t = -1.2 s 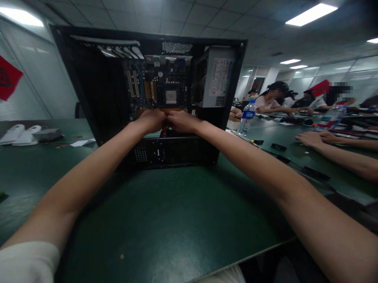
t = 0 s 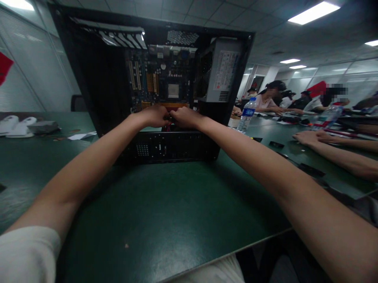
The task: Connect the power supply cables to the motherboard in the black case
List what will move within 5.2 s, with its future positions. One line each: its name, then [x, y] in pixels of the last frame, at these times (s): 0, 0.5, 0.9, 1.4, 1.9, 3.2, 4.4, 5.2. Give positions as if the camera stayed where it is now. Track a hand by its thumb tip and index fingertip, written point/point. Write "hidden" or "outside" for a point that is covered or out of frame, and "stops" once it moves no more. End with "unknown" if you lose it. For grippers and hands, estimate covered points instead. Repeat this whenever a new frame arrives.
left hand: [169, 123]/[167, 124] [169, 119]/[167, 119] [169, 119]/[167, 118] [168, 117]/[165, 116] [166, 119]/[164, 117] [167, 120]/[167, 121] stops
right hand: [172, 120]/[171, 117] [174, 119]/[171, 116] [173, 120]/[171, 117] [171, 119]/[170, 117] [170, 118]/[169, 119] [175, 118]/[175, 118] [177, 119]/[176, 119] [181, 118]/[178, 119]

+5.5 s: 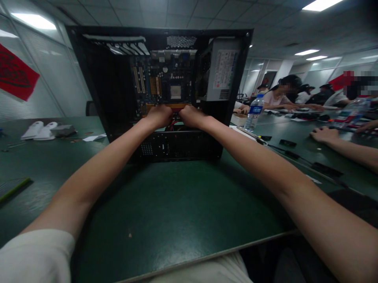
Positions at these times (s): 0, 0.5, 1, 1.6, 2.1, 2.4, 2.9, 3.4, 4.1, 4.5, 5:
multicolored power cable bundle with black connector: [174, 123] [176, 123] [176, 129] [178, 127] [179, 125] [177, 123] [169, 107] [179, 111] [194, 110] [189, 112] [191, 111]
right hand: [184, 118]/[182, 118] [177, 115]/[176, 116] [164, 121]/[158, 114] [167, 118]/[173, 132] unknown

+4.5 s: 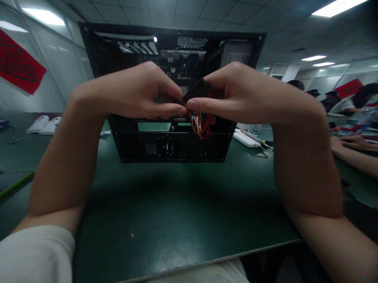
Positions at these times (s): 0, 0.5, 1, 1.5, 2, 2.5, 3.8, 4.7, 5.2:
multicolored power cable bundle with black connector: [199, 114] [201, 113] [202, 113] [203, 117] [201, 120] [200, 121] [196, 120] [189, 112] [188, 114]
left hand: [186, 116]/[172, 116] [189, 106]/[182, 98] [188, 105]/[181, 96] [188, 109]/[185, 102] [187, 113]/[188, 108] [186, 113]/[188, 107] [188, 115]/[184, 109] [180, 97]/[182, 94] [178, 103]/[187, 92]
right hand: [184, 113]/[212, 114] [186, 112]/[204, 111] [189, 113]/[208, 114] [190, 117]/[200, 117] [187, 120]/[200, 120] [187, 121]/[199, 119] [184, 115]/[189, 110] [186, 91]/[176, 89] [190, 99]/[183, 95]

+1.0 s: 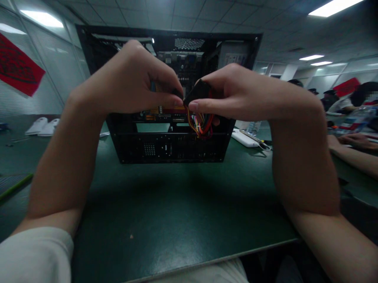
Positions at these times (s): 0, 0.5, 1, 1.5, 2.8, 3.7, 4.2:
multicolored power cable bundle with black connector: [199, 114] [200, 117] [199, 121] [198, 121] [194, 120] [187, 112] [187, 115]
left hand: [186, 106]/[179, 97] [185, 110]/[182, 103] [185, 114]/[185, 109] [184, 114]/[186, 108] [185, 116]/[182, 110] [178, 98]/[180, 95] [176, 104]/[184, 92]
right hand: [186, 113]/[206, 114] [188, 118]/[198, 118] [185, 121]/[198, 121] [185, 122]/[196, 119] [182, 115]/[187, 111] [183, 92]/[174, 90] [188, 100]/[182, 95]

